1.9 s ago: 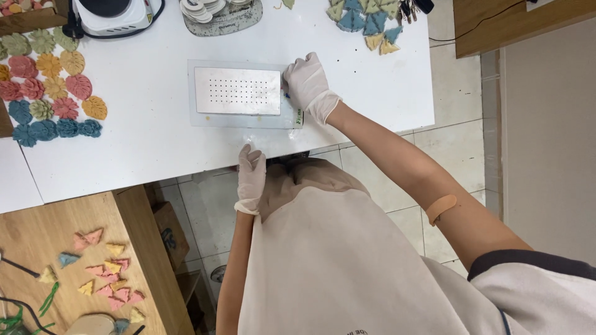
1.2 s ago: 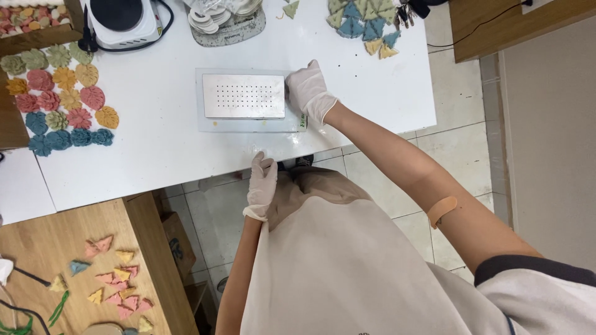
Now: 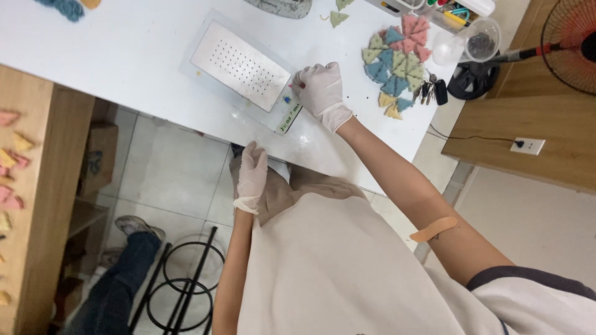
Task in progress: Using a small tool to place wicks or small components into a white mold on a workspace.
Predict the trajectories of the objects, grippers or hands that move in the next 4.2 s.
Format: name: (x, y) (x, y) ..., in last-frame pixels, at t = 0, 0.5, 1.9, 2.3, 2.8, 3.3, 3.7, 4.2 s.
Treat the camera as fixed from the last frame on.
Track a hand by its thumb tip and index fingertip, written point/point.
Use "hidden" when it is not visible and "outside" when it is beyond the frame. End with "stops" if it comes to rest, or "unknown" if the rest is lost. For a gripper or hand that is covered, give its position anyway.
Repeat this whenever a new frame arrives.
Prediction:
small pink tool: (297, 85) (297, 85) (294, 90) (296, 94) (287, 104) (277, 109) (280, 117) (303, 88)
left hand: (263, 156)/(253, 144) (266, 160)/(256, 148) (267, 157)/(259, 146) (277, 135)/(288, 133) (278, 134)/(285, 131) (301, 136)/(262, 115) (302, 132)/(271, 114) (294, 111)/(267, 71)
right hand: (292, 90)/(298, 92) (297, 87)/(301, 90) (299, 90)/(300, 88) (298, 95)/(301, 95) (286, 104)/(290, 108) (278, 110)/(282, 116) (271, 116)/(275, 119) (284, 76)/(284, 77)

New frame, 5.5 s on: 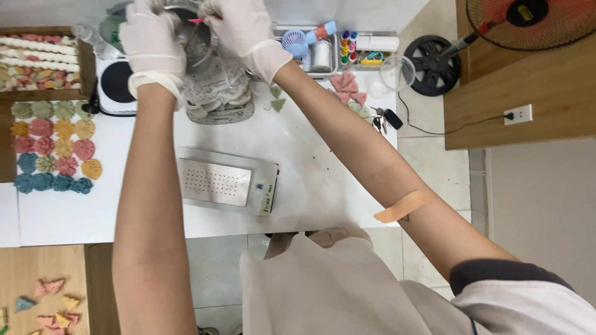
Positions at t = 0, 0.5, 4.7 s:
left hand: (181, 42)/(177, 39) (190, 35)/(176, 33) (392, 255)/(443, 213)

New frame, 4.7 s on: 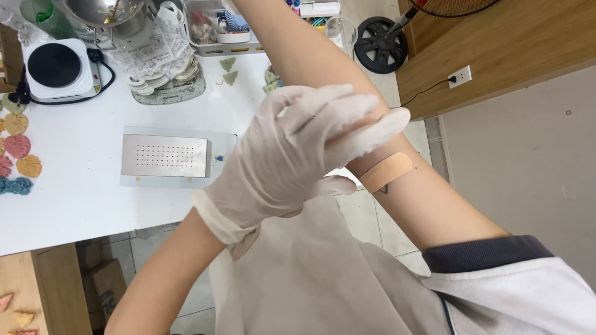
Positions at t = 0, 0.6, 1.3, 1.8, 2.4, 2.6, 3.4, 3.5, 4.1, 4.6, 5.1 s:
small pink tool: hidden hidden (255, 171) (249, 171) (249, 169) (247, 168) (247, 167) (244, 171) (247, 175) (245, 172) (243, 156)
left hand: (355, 184)/(395, 123) (355, 213)/(346, 176) (270, 188)/(255, 185) (268, 188)/(248, 182) (267, 188)/(247, 181) (266, 187)/(249, 180) (264, 186)/(248, 181) stops

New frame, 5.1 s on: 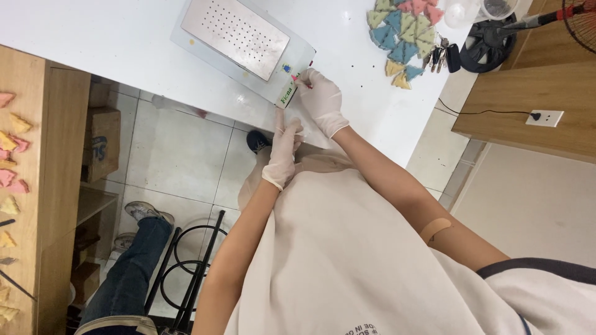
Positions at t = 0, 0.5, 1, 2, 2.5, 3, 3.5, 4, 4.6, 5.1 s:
perforated white mold on a glass plate: (237, 35) (237, 35) (237, 35) (237, 35) (237, 35) (237, 35) (283, 75) (301, 55) (303, 48) (305, 48)
small pink tool: (296, 80) (287, 92) (287, 95) (309, 88) (339, 8) outside (311, 144) (356, 90) (353, 69) (343, 61)
left hand: (297, 124)/(281, 109) (295, 128)/(281, 110) (292, 127)/(276, 107) (301, 97)/(304, 91) unknown
right hand: (298, 80)/(301, 80) (289, 99)/(291, 97) (291, 93)/(293, 92) (317, 93)/(314, 94) unknown

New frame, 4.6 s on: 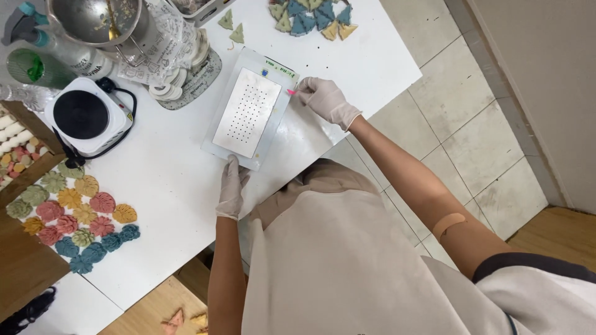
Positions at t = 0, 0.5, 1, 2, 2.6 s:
small pink tool: (292, 93) (280, 99) (279, 100) hidden hidden
right hand: (300, 92)/(298, 95) (283, 100)/(284, 99) (280, 105)/(280, 102) (277, 106)/(280, 105) (281, 108)/(282, 108)

